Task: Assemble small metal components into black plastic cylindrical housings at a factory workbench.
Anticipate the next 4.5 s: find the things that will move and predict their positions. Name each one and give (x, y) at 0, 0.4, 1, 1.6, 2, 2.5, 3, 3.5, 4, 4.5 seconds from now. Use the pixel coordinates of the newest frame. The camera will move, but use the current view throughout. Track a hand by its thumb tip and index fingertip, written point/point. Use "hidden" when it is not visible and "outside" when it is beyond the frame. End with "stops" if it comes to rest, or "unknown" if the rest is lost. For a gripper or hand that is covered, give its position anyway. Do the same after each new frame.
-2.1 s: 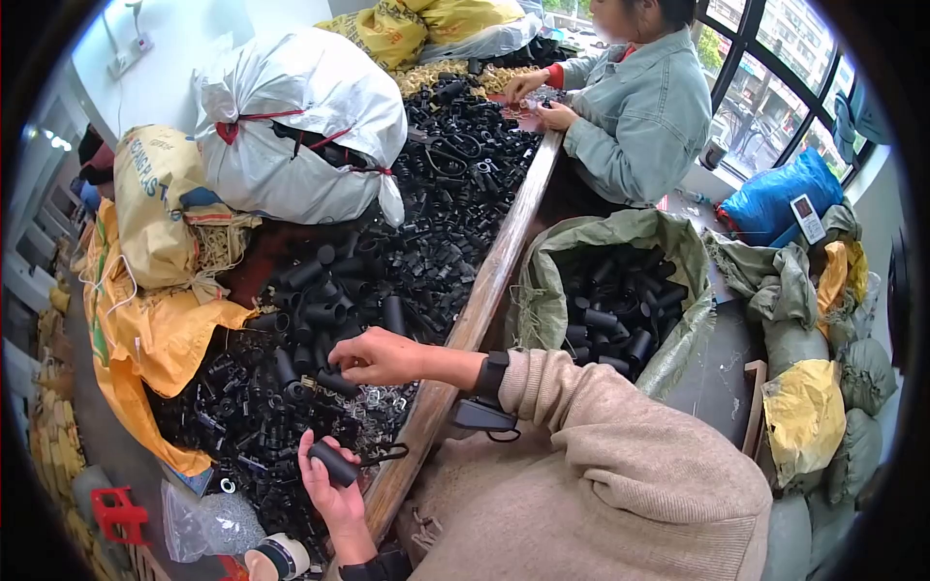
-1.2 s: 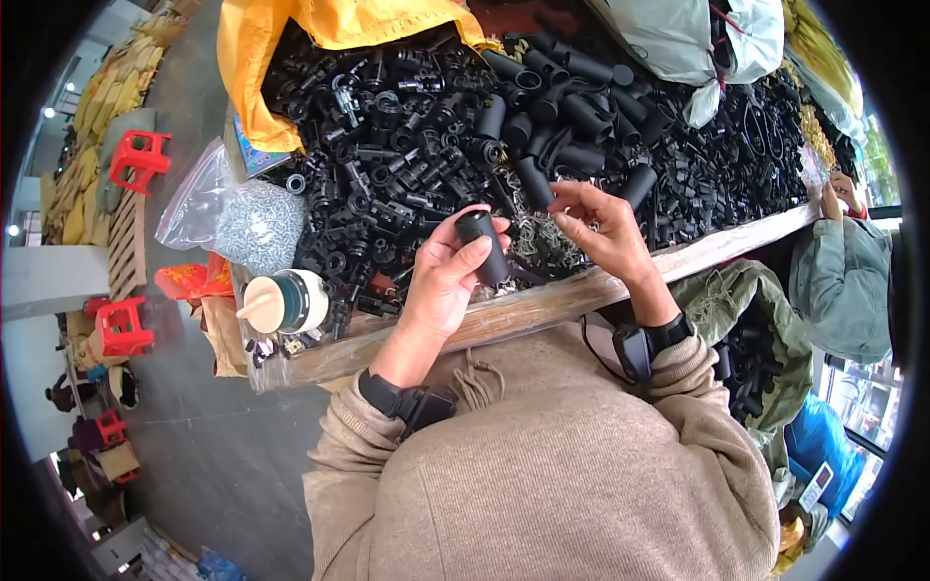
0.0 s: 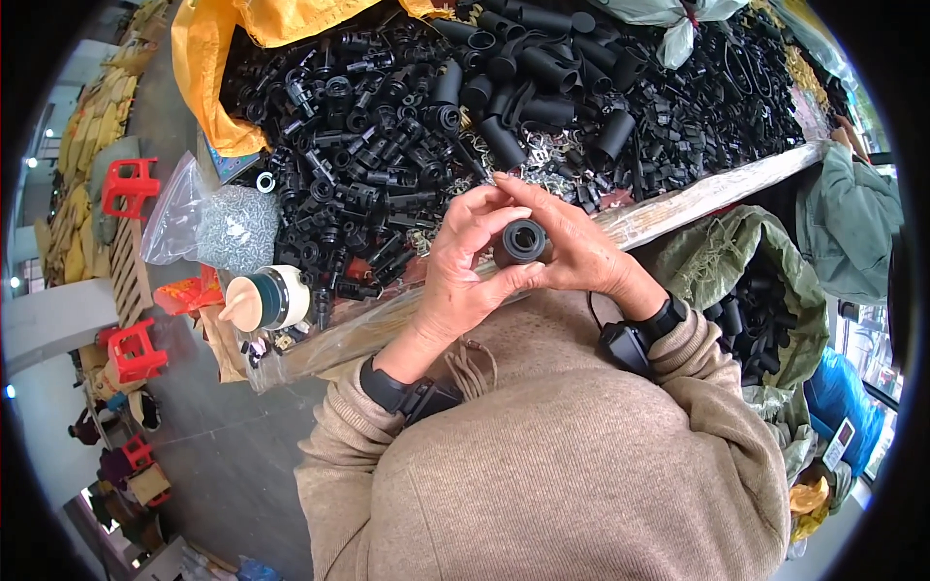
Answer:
black cylindrical housing: (520, 243) (507, 225) (545, 240) (479, 248) (479, 237) (484, 242) (483, 239) (485, 212) stops
left hand: (537, 269)/(523, 211) (529, 256)/(508, 191) (543, 280)/(544, 206) (496, 275)/(478, 209) (451, 293)/(428, 211) (281, 282)/(264, 224) (147, 224)/(146, 217) (188, 194)/(195, 191) (228, 169)/(240, 165) (229, 160)/(251, 156)
right hand: (512, 283)/(502, 179) (507, 270)/(493, 167) (542, 279)/(533, 194) (482, 286)/(464, 210) (479, 276)/(453, 210) (485, 263)/(452, 234) (487, 263)/(458, 238) (478, 244)/(463, 212) stops

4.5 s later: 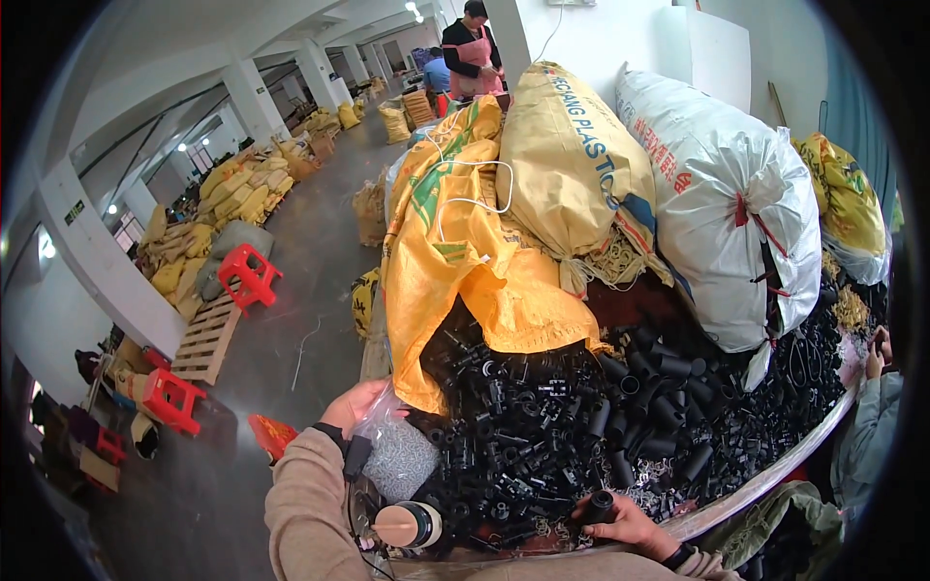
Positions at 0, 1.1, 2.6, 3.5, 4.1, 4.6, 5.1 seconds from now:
smartphone in green case: hidden hidden (361, 320) (372, 338) (374, 347) (376, 352) (385, 351)
left hand: (393, 379)/(410, 385) (453, 324)/(468, 334) (371, 352)/(337, 342) (366, 351)/(355, 346) (388, 354)/(376, 350) (384, 357)/(379, 357) (409, 366)/(386, 344)

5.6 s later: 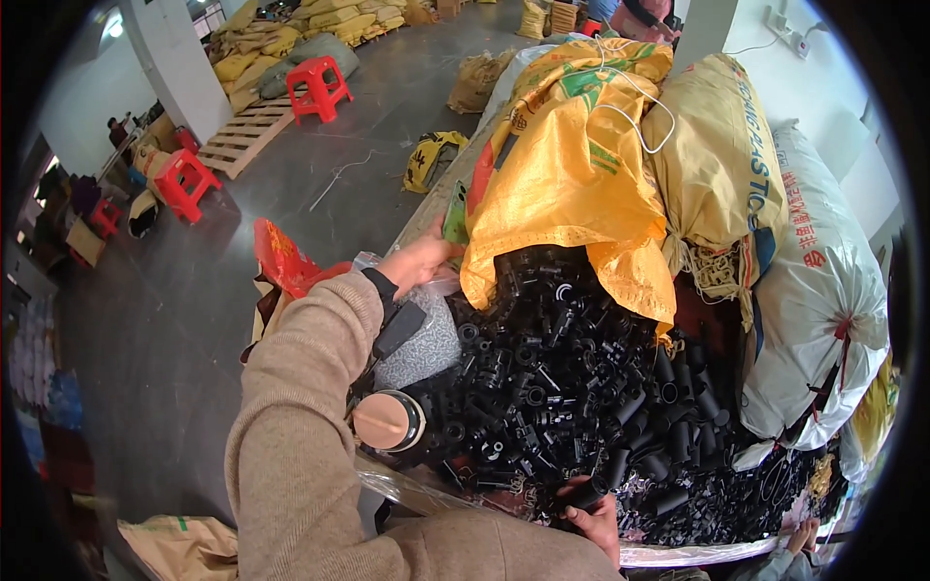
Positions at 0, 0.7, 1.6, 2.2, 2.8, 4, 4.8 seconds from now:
black cylindrical housing: (584, 495) (584, 495) (586, 493) (598, 489) (596, 486) outside (602, 572)
left hand: (468, 250)/(454, 211) (476, 241)/(478, 252) (459, 242)/(433, 227) (458, 264)/(438, 263) (434, 264)/(425, 218) (513, 529)/(532, 505) (510, 497)/(517, 484)
right hand: (565, 511)/(571, 483) (566, 511)/(571, 482) (571, 509)/(575, 480) (595, 505)/(592, 474) (586, 500)/(585, 468) outside outside/(597, 567)

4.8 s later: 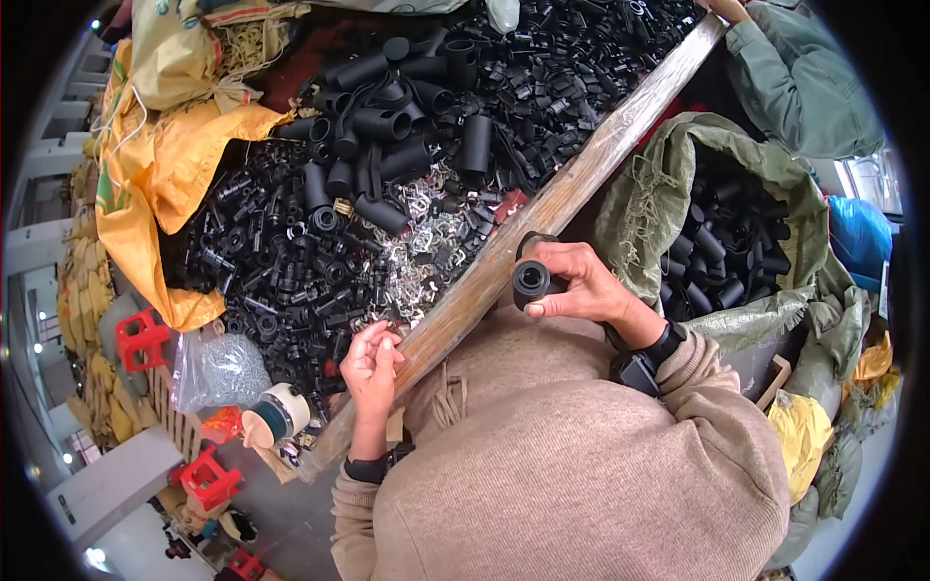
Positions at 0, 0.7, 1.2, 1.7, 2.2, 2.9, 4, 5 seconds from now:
black plastic inner mechanism: hidden hidden hidden (387, 285) (382, 301) (349, 298) (372, 306) (364, 303)
small metal clip: hidden hidden hidden hidden hidden (399, 247) (384, 282) (378, 281)
left hand: (388, 339)/(384, 323) (383, 281)/(374, 255) (388, 291)/(373, 271) (389, 301)/(376, 277) (377, 309)/(367, 288) (354, 296)/(339, 280) (392, 295)/(384, 296) (381, 291)/(381, 298)
right hand: (531, 315)/(524, 282) (732, 233)/(739, 221) (562, 251)/(553, 234) (464, 228)/(457, 216) (447, 213)/(448, 204) (413, 264)/(417, 253) (386, 282)/(397, 301) (389, 290)/(399, 297)

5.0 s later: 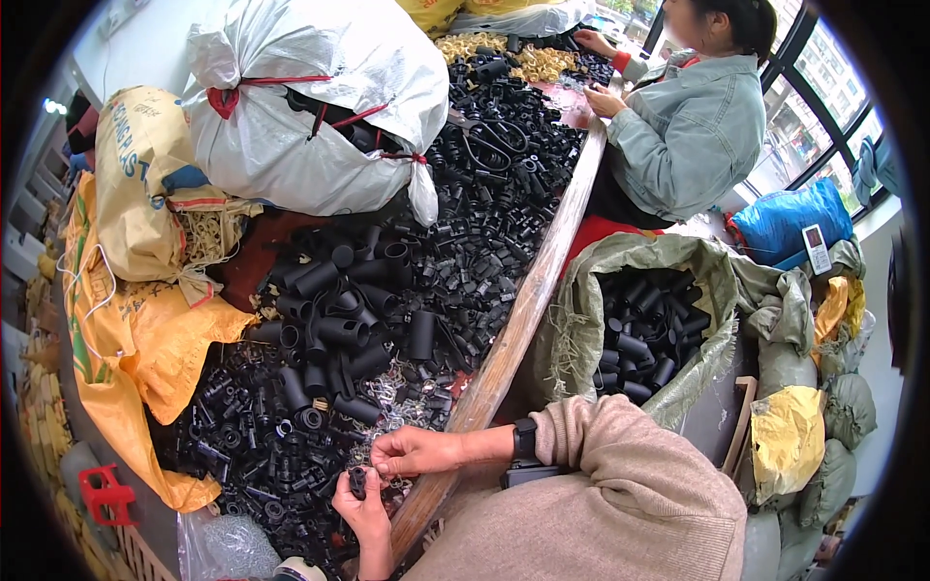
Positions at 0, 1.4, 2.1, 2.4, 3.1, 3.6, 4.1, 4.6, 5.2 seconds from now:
black plastic inner mechanism: (357, 481) (351, 485) (360, 475) (370, 480) (381, 462) (396, 462) (406, 457) (398, 459) (391, 466)
small metal clip: (368, 462) (366, 450) (377, 463) (383, 469) (405, 452) (403, 469) hidden hidden hidden
left hand: (370, 468)/(370, 474) (364, 471)/(365, 478) (370, 465)/(372, 467) (378, 470)/(381, 469) (369, 471)/(376, 456) (395, 473)/(402, 456) (408, 473)/(413, 457) (397, 471)/(404, 458) (388, 477)/(394, 461)
right hand: (379, 468)/(388, 472) (374, 456)/(378, 452) (393, 476)/(391, 468) (398, 476)/(400, 469) (415, 454)/(413, 449) (418, 467)/(408, 466) (424, 464)/(420, 461) (414, 461)/(406, 460) (429, 369)/(413, 359)

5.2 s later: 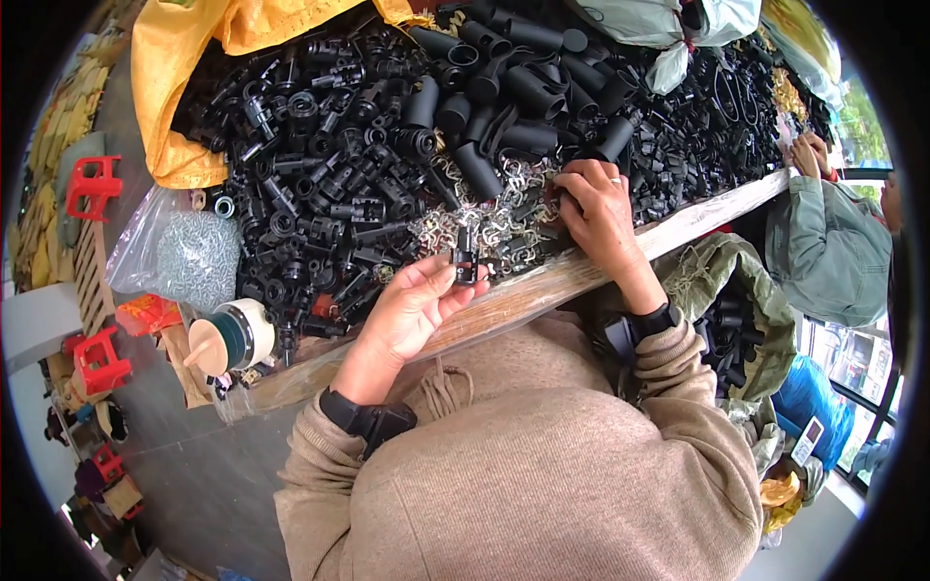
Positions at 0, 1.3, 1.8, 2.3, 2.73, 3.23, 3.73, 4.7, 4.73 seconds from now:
black plastic inner mechanism: (464, 260) (464, 254) (460, 246) (456, 246) (453, 243) (467, 250) (463, 257) (437, 247) (437, 246)
tiny metal spring: hidden hidden (510, 237) (485, 258) (493, 249) (475, 263) (469, 274) hidden hidden
left hand: (452, 269)/(468, 258) (446, 269)/(460, 255) (444, 261)/(464, 242) (439, 259)/(461, 247) (437, 256)/(460, 245) (452, 265)/(467, 252) (454, 271)/(465, 259) (431, 266)/(443, 252) (430, 264)/(443, 251)
right hand: (570, 199)/(566, 178) (545, 182)/(551, 178) (516, 225)/(515, 237) (494, 259)/(491, 257) (495, 256)/(499, 251) (486, 265)/(491, 259) (488, 276)/(487, 267) (477, 158)/(477, 144) (481, 159)/(481, 145)

